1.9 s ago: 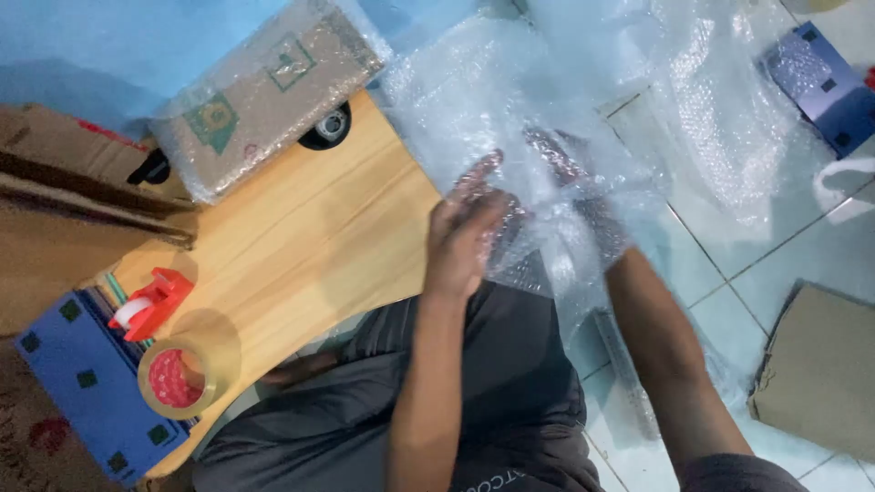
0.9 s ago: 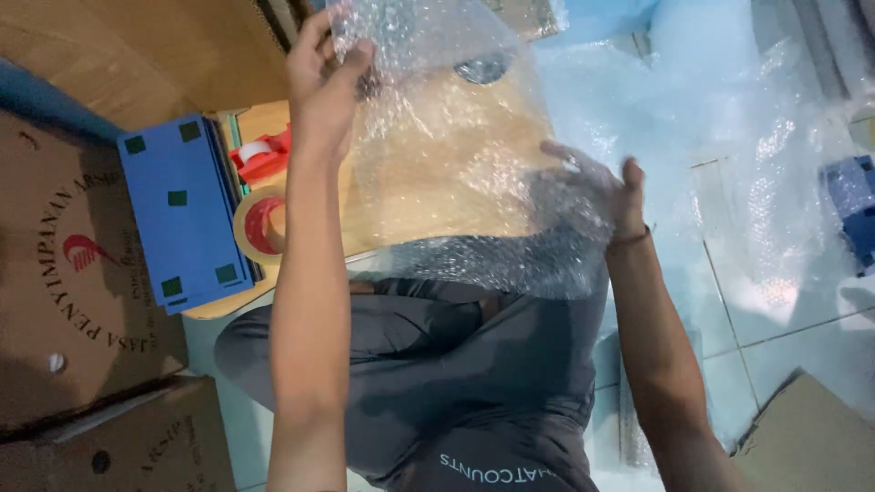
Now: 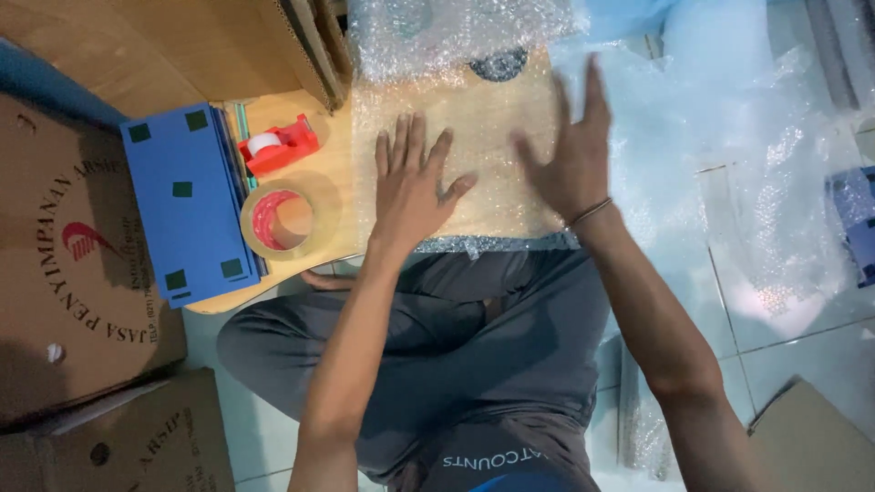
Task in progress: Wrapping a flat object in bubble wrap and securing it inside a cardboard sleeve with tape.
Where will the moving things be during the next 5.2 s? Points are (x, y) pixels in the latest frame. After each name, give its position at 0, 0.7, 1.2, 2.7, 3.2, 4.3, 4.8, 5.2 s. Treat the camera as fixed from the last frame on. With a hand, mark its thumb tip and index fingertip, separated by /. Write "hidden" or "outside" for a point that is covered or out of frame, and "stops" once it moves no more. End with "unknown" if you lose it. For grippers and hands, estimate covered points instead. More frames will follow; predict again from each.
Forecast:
flat blue panel with dark square pads: (185, 201) (185, 201) (185, 201) (185, 201) (185, 201) (185, 201) (185, 201) (149, 221)
left hand: (474, 177)/(447, 131) (471, 189)/(455, 150) (486, 270)/(480, 259) (468, 268)/(475, 273) (415, 269)/(419, 273) (386, 287)/(381, 288) (225, 249)/(125, 241) (253, 251)/(154, 245)
right hand: (517, 133)/(555, 70) (494, 186)/(501, 138) (496, 257)/(476, 222) (496, 244)/(476, 222) (488, 268)/(478, 219) (518, 210)/(518, 198) (401, 244)/(391, 227) (176, 197)/(162, 172)

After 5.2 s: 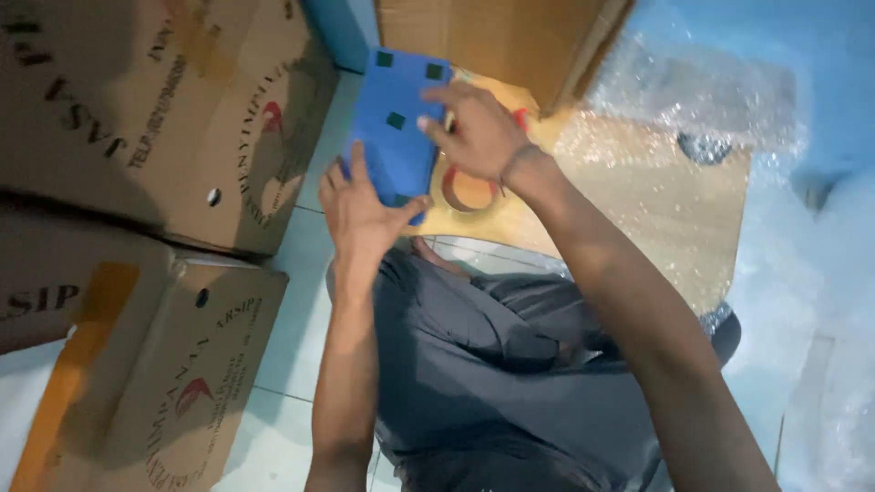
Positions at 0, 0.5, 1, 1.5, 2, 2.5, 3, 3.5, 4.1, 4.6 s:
clear bubble wrap sheet: (643, 205) (643, 205) (643, 205) (643, 205) (643, 205) (643, 205) (643, 205) (643, 205) (667, 180) (666, 182)
flat blue panel with dark square pads: (396, 130) (392, 136) (389, 132) (570, 166) (664, 232) (649, 229) (648, 231) (652, 227) (658, 233) (661, 235)
left hand: (424, 201)/(355, 146) (419, 220)/(348, 168) (411, 223)/(347, 170) (482, 273)/(496, 172) (581, 256)/(639, 196) (564, 244)/(610, 191) (561, 242)/(603, 194) (563, 235)/(616, 189) (610, 262)/(617, 258) (615, 243)/(621, 246)
right hand: (430, 125)/(427, 98) (421, 83)/(418, 60) (429, 72)/(422, 42) (694, 169)/(701, 146) (724, 281)/(735, 274) (705, 274)/(718, 274) (700, 273)/(721, 275) (638, 309)/(658, 269) (660, 286)/(663, 279) (697, 275)/(705, 271)

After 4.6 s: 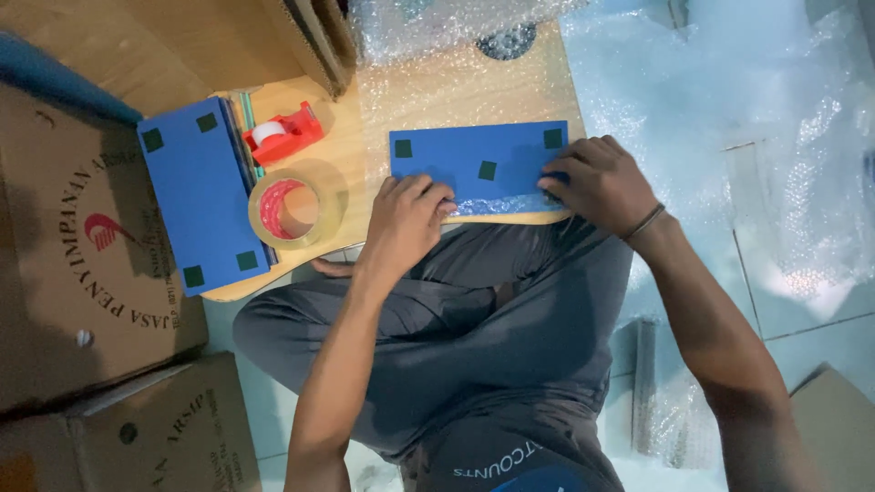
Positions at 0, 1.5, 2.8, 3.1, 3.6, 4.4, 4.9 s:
left hand: (444, 202)/(451, 202) (440, 230)/(451, 228) (460, 235)/(449, 231) (448, 234)/(420, 196) (440, 237)/(403, 161) (440, 228)/(404, 164) (435, 245)/(433, 220)
right hand: (541, 178)/(548, 168) (508, 233)/(512, 227) (503, 237)/(514, 232) (491, 261)/(516, 231) (514, 227)/(552, 129) (515, 217)/(547, 136) (522, 225)/(495, 203)

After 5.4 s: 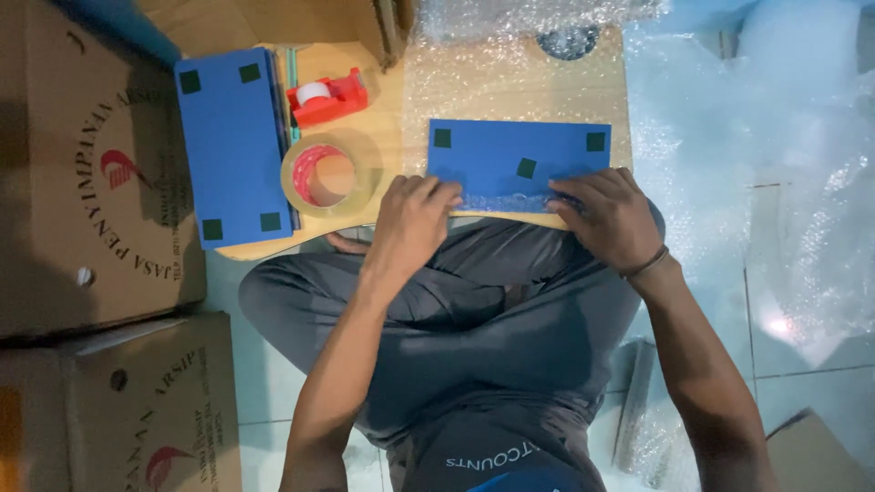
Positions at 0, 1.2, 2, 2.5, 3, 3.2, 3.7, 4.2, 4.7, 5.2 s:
red tape dispenser: (328, 98) (342, 100) (438, 173) (455, 196) (471, 216) (475, 220) (449, 228) (332, 87) (319, 92) (319, 92)
left hand: (449, 196)/(463, 190) (344, 124)/(338, 103) (418, 193)/(437, 149) (442, 203)/(452, 171) (463, 220)/(476, 186) (468, 226)/(484, 191) (472, 240)/(461, 191) (343, 117)/(327, 79) (427, 168)/(408, 130) (490, 230)/(491, 239)
right hand: (554, 202)/(549, 185) (479, 236)/(480, 219) (458, 186)/(462, 181) (505, 204)/(512, 218) (520, 224)/(528, 234) (521, 228)/(532, 239) (546, 224)/(545, 242) (555, 237)/(552, 234) (535, 255)/(565, 197) (520, 270)/(561, 229)

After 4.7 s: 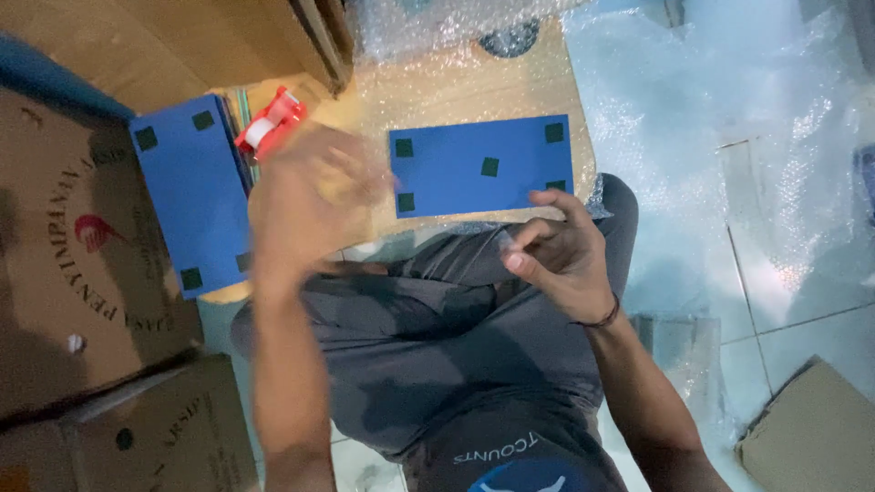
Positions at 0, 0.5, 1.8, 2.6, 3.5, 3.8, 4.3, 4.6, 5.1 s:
clear bubble wrap sheet: (469, 102) (469, 102) (475, 110) (475, 108) (477, 110) (468, 111) (476, 115) (482, 125) (484, 125)
flat blue panel with dark square pads: (481, 165) (481, 165) (490, 168) (491, 163) (489, 169) (481, 174) (487, 177) (491, 195) (504, 200)
left hand: (386, 188)/(361, 152) (458, 240)/(460, 248) (463, 201)/(461, 205) (487, 204)/(489, 168) (481, 223)/(486, 193) (458, 234)/(460, 200) (459, 226)/(457, 201) (451, 232)/(460, 221) (459, 203)/(468, 200)
right hand: (510, 254)/(531, 191) (499, 271)/(532, 224) (515, 196)/(501, 202) (506, 198)/(511, 184) (505, 208)/(506, 184) (511, 224)/(519, 193) (524, 227)/(514, 212) (530, 232)/(521, 226) (566, 202)/(553, 194)

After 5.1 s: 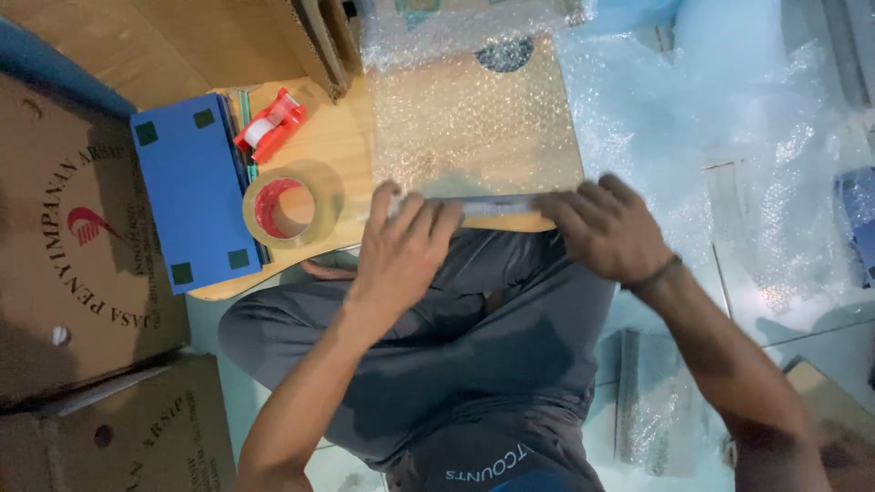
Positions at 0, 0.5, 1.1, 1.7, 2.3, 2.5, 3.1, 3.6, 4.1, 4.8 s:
clear bubble wrap sheet: (474, 134) (479, 120) (481, 128) (480, 120) (486, 165) (479, 179) stops
flat blue panel with dark square pads: (492, 205) (492, 149) (487, 163) (482, 155) (490, 166) (486, 179) stops
red tape dispenser: (269, 126) (269, 126) (269, 126) (269, 126) (269, 126) (269, 126) (269, 126) (269, 126) (298, 108) (485, 181)
left hand: (448, 206)/(455, 203) (434, 118)/(441, 111) (443, 127)/(439, 127) (432, 112)/(436, 1) (430, 163)/(430, 159) (433, 194)/(435, 183) (414, 218)/(438, 188) (401, 212)/(378, 175) (294, 124)/(280, 111) (463, 187)/(476, 179)
right hand: (551, 208)/(539, 201) (526, 110)/(535, 104) (519, 123)/(530, 113) (508, 121)/(516, 24) (549, 175)/(550, 166) (546, 202)/(548, 187) (503, 222)/(520, 173) (466, 228)/(460, 168) (482, 216)/(477, 182) (487, 205)/(489, 195)

